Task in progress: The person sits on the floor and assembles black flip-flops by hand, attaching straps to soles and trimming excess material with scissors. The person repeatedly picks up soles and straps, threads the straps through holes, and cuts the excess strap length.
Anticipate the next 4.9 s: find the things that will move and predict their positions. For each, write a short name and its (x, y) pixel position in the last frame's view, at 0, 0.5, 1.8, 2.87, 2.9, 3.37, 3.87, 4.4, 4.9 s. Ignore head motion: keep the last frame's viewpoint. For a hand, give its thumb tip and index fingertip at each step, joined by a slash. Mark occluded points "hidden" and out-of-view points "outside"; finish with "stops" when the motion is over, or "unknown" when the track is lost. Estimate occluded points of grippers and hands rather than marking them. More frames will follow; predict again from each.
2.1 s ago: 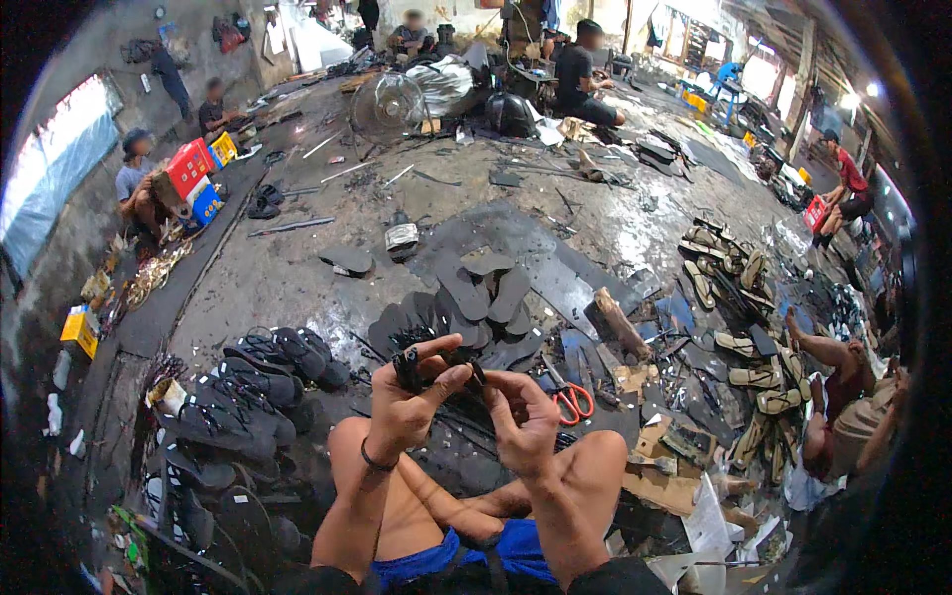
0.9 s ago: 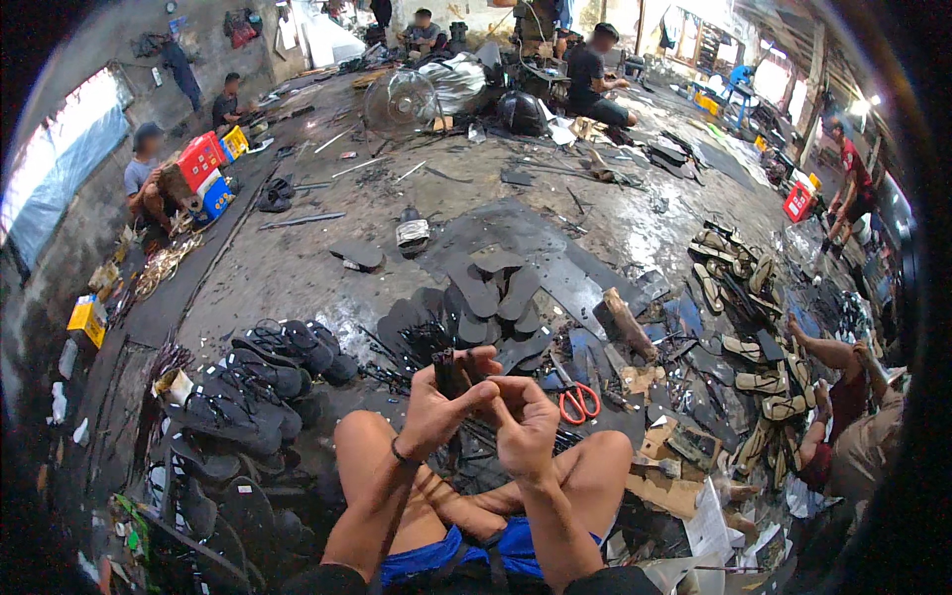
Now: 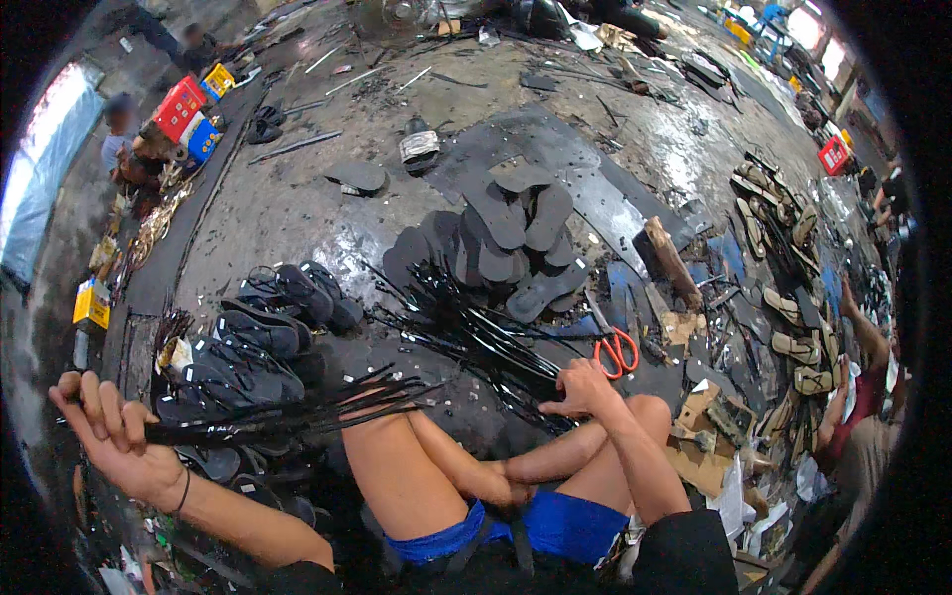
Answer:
bundle of black straps: (253, 422) (429, 419) (330, 439) (448, 386) (449, 384) (450, 378) (326, 387) (276, 335) (429, 487)
left hand: (62, 398)/(72, 398) (408, 342)/(420, 345) (219, 401)/(249, 406) (482, 348)/(482, 340) (481, 346)/(480, 337) (447, 332)/(462, 346) (162, 319)/(210, 339) (94, 244)/(134, 198) (54, 426)/(62, 356)
right hand: (543, 404)/(567, 387) (479, 311)/(487, 305) (487, 354)/(496, 356) (496, 369)/(493, 358) (495, 370)/(492, 359) (475, 397)/(478, 376) (515, 395)/(508, 363) (604, 334)/(602, 313) (441, 349)/(448, 345)

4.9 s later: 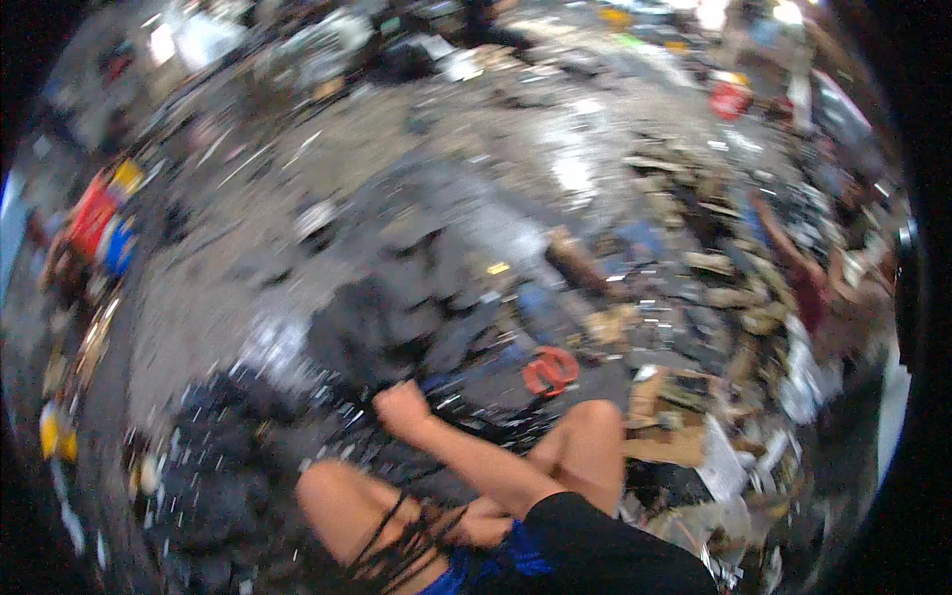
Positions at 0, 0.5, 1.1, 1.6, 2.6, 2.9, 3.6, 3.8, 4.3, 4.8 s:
bundle of black straps: (394, 553) (431, 426) (315, 459) (416, 488) (434, 479) (438, 494) (332, 512) (381, 504) (436, 544) (458, 517)
right hand: (385, 413)/(390, 408) (446, 357)/(425, 365) (554, 307)/(519, 303) (505, 362)/(478, 377) (482, 435)/(467, 406) (465, 443)/(456, 425) (447, 455)/(398, 486) (456, 385)/(436, 401) (508, 437)/(528, 460) (472, 528)/(459, 507)

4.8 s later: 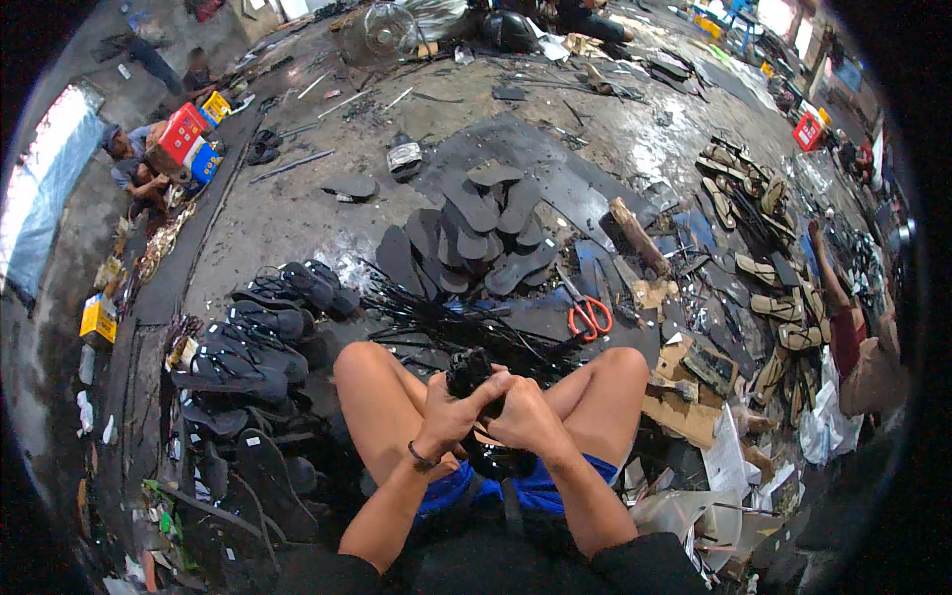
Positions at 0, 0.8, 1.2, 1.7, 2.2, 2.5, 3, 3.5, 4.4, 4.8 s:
bundle of black straps: (476, 402) (472, 398) (480, 420) (442, 361) (460, 338) (482, 377) (486, 413) (514, 441) (525, 448) (484, 438)
orange-handled scissors: (582, 308) (582, 308) (582, 308) (565, 307) (564, 389) (534, 421) (556, 445) (578, 458) (587, 471) (586, 458)
left hand: (502, 381)/(498, 371) (477, 351)/(463, 349) (455, 429)/(480, 387) (448, 391)/(434, 373) (464, 363)/(454, 354) (472, 395)/(462, 371) (466, 428)/(468, 408) (468, 460)/(489, 443) (473, 462)/(507, 444) (438, 437)/(461, 402)
right hand: (485, 421)/(480, 397) (464, 448)/(460, 433) (476, 445)/(489, 415) (569, 325)/(583, 307) (570, 377)/(543, 390) (543, 422)/(506, 440) (551, 437)/(534, 476) (575, 444)/(562, 500) (587, 461)/(577, 514) (597, 442)/(568, 497)

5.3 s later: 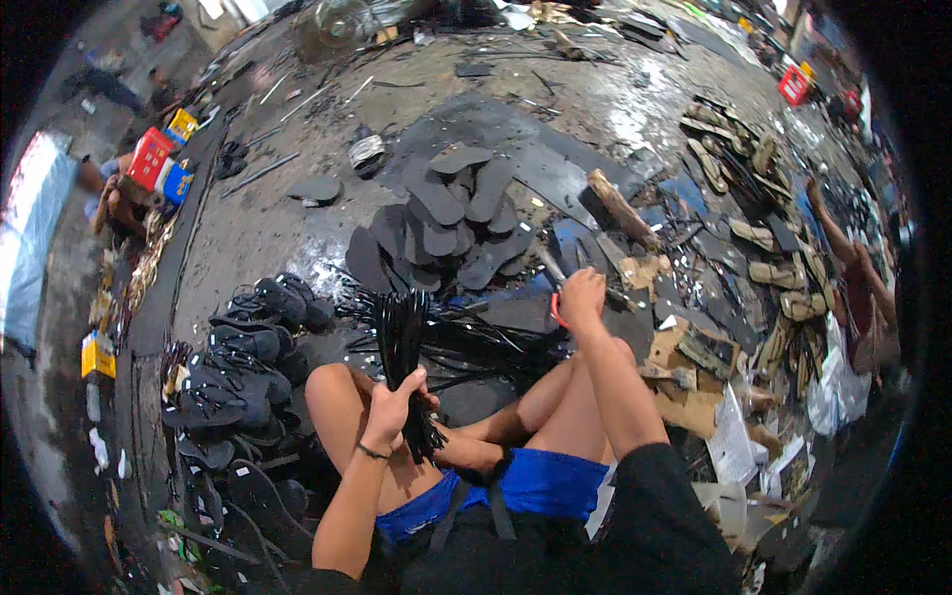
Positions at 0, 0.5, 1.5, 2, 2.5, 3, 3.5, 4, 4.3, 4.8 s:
bundle of black straps: (403, 364) (457, 359) stops
black flip-flop sole: (495, 257) (486, 256) (369, 479) (369, 486) (369, 486) (384, 496) (389, 497) (406, 499) (428, 502) (418, 446)
thin black strap: hidden hidden (462, 304) (461, 437) (443, 439) (400, 474) (417, 483) (437, 491) (466, 486) (438, 410)
left hand: (424, 369)/(425, 379) (485, 371)/(468, 367) (379, 437)/(348, 411) (416, 391)/(408, 364) (425, 420)/(419, 403) (386, 477)/(364, 463) (402, 497)/(386, 488) (414, 497)/(404, 480) (436, 505)/(421, 493) (444, 474)/(414, 455)
right hand: (556, 297)/(571, 276) (474, 275)/(507, 266) (466, 324)/(467, 318) (464, 418)/(462, 406) (435, 437)/(436, 415) (406, 477)/(410, 466) (403, 484)/(414, 473) (435, 483)/(425, 472) (460, 494)/(452, 478) (466, 420)/(460, 409)

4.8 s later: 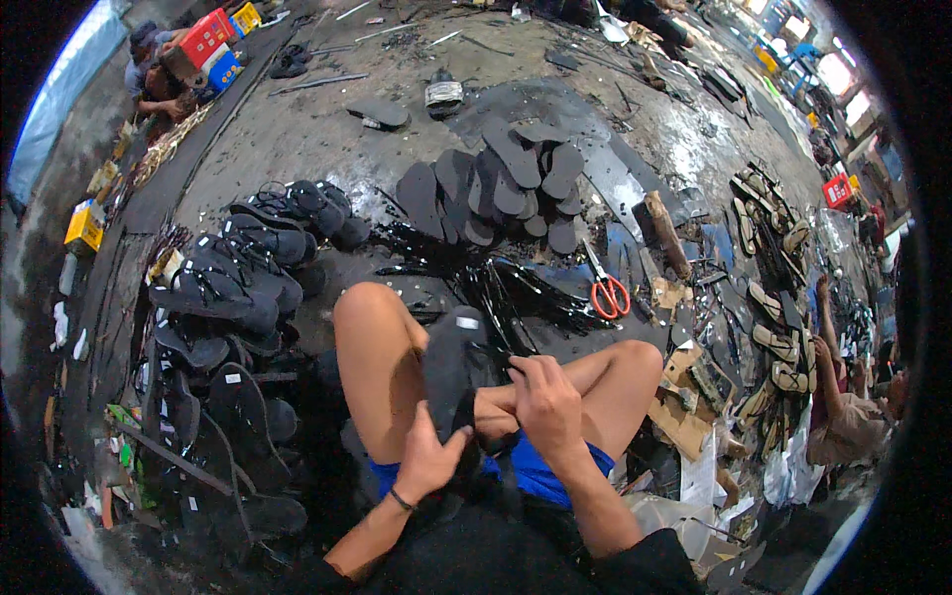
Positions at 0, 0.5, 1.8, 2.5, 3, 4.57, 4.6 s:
black flip-flop sole: (455, 390) (450, 351) (447, 354) (427, 420) (468, 440) (481, 444) (481, 444)
thin black strap: (491, 357) (484, 345) (463, 358) (474, 407) (485, 467) (502, 457) (502, 457)
left hand: (467, 427)/(439, 399) (463, 407)/(445, 367) (426, 394)/(431, 369) (380, 401)/(373, 380) (465, 449)/(463, 425) (465, 461)/(472, 444) (466, 460)/(472, 443)
right hand: (516, 375)/(515, 362) (493, 397)/(493, 389) (465, 406)/(464, 365) (495, 409)/(498, 395) (495, 437)/(499, 425) stops

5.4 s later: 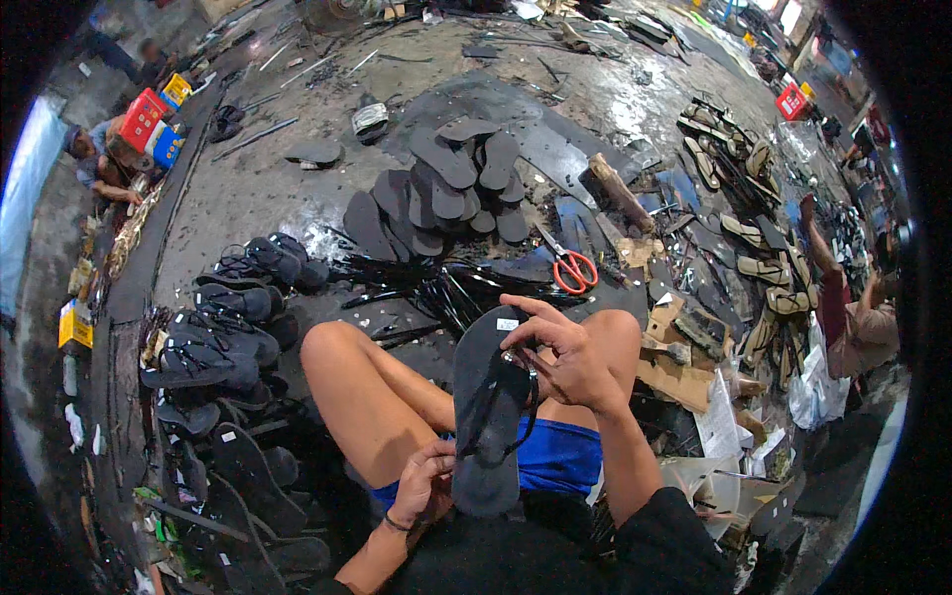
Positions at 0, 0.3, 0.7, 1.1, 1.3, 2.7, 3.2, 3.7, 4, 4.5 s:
orange-handled scissors: (567, 262) (567, 262) (567, 262) (567, 262) (567, 262) (531, 306) (590, 257) stops
black flip-flop sole: (491, 409) (477, 397) (455, 381) (475, 414) (439, 370) (343, 278) (319, 257) stops
black flip-flop sole: (443, 159) (443, 159) (443, 159) (443, 159) (443, 159) (443, 159) (443, 159) (397, 249) (367, 437) (362, 434)
thin black strap: (509, 390) (487, 375) (447, 352) (482, 375) (436, 343) (324, 254) hidden hidden hidden hidden
thin black strap: hidden hidden hidden hidden hidden hidden hidden hidden (467, 317) (429, 342)
left hand: (444, 457)/(460, 450) (480, 424)/(468, 392) (445, 404)/(441, 371) (476, 437)/(473, 405) (441, 388)/(424, 360) (326, 295)/(336, 291) (316, 296)/(296, 287) (342, 286)/(312, 267) (368, 436)/(314, 405) (406, 317)/(389, 297)
right hand: (513, 359)/(510, 342) (487, 345)/(487, 304) (482, 416)/(462, 403) (492, 353)/(482, 324) (494, 302)/(492, 269) (506, 286)/(529, 298) (444, 204)/(467, 171) (452, 295)/(451, 295) (464, 322)/(472, 314) (448, 359)/(446, 357)

